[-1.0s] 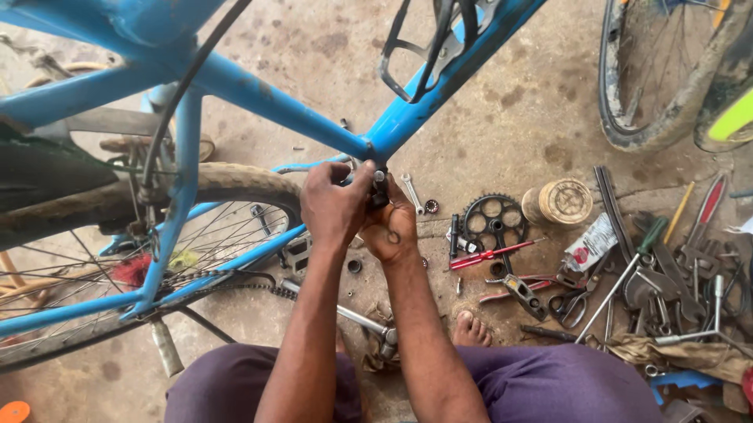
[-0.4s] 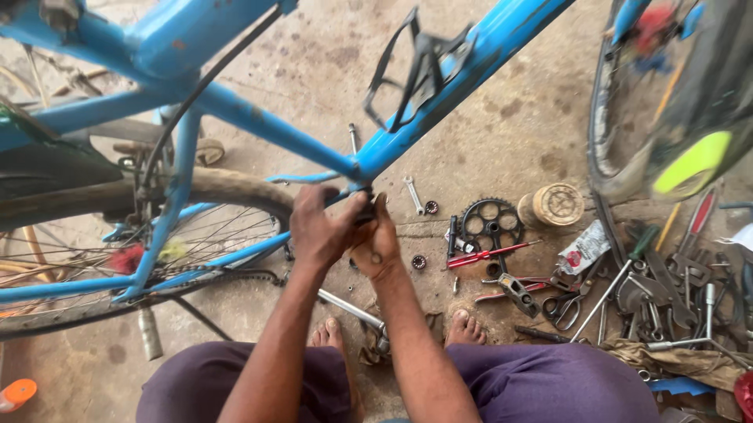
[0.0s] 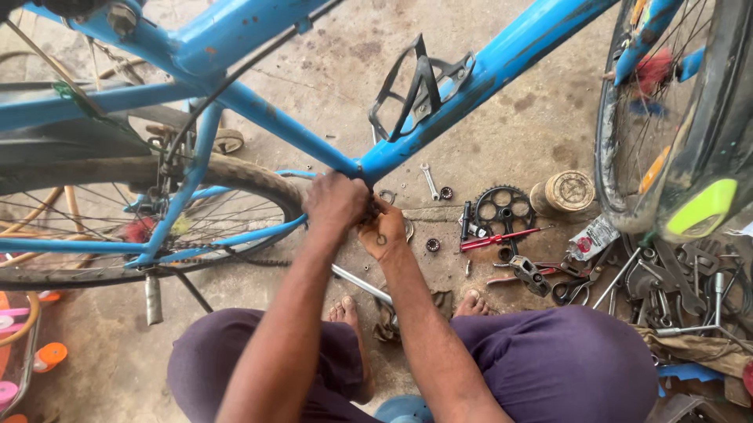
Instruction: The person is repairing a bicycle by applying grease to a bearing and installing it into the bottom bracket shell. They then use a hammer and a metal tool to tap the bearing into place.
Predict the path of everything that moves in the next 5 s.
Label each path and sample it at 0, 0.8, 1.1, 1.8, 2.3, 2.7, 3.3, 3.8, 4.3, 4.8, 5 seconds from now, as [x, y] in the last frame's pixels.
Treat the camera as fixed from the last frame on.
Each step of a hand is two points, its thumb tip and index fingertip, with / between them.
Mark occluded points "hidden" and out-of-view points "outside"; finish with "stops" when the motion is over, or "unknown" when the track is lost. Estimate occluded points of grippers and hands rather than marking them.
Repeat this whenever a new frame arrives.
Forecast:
claw hammer with metal handle: [362, 284] [362, 284] [362, 284] [387, 291] [418, 286] [390, 276] [404, 261] [370, 251] [371, 246] [355, 245] [358, 238]
left hand: [355, 180]/[347, 180] [350, 187]/[356, 178] [338, 196]/[343, 181] [353, 192]/[355, 193] [344, 169]/[343, 185] [342, 164]/[341, 188] [339, 163]/[338, 185] [335, 161]/[339, 179] stops
right hand: [375, 192]/[369, 193] [376, 184]/[372, 181] [401, 206]/[394, 211] [387, 279]/[394, 276] [422, 290]/[449, 248] [404, 272]/[415, 236] [407, 264]/[416, 224] [394, 272]/[403, 220] [388, 259]/[398, 217] [382, 261]/[387, 223] [382, 261]/[377, 221]

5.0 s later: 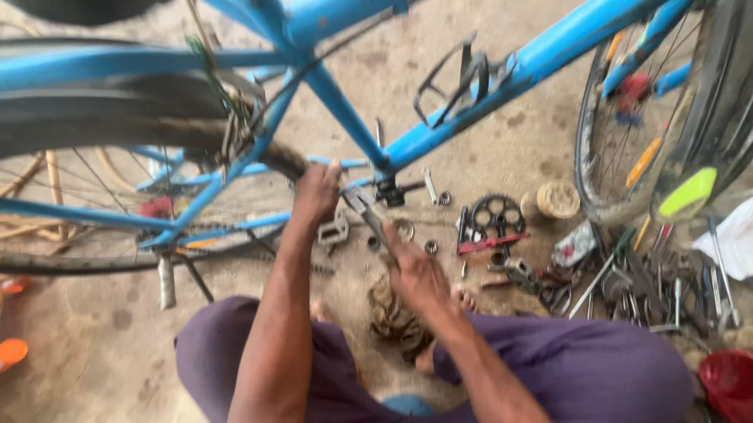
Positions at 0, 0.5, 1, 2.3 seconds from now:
claw hammer with metal handle: [379, 230] [427, 269] [450, 259] [472, 273]
left hand: [336, 161]/[335, 177] [357, 192]/[334, 167] [365, 208]/[346, 166] [356, 182]/[355, 177]
right hand: [383, 260]/[382, 220] [439, 257]/[432, 238] [457, 238]/[443, 246] [468, 247]/[475, 234]

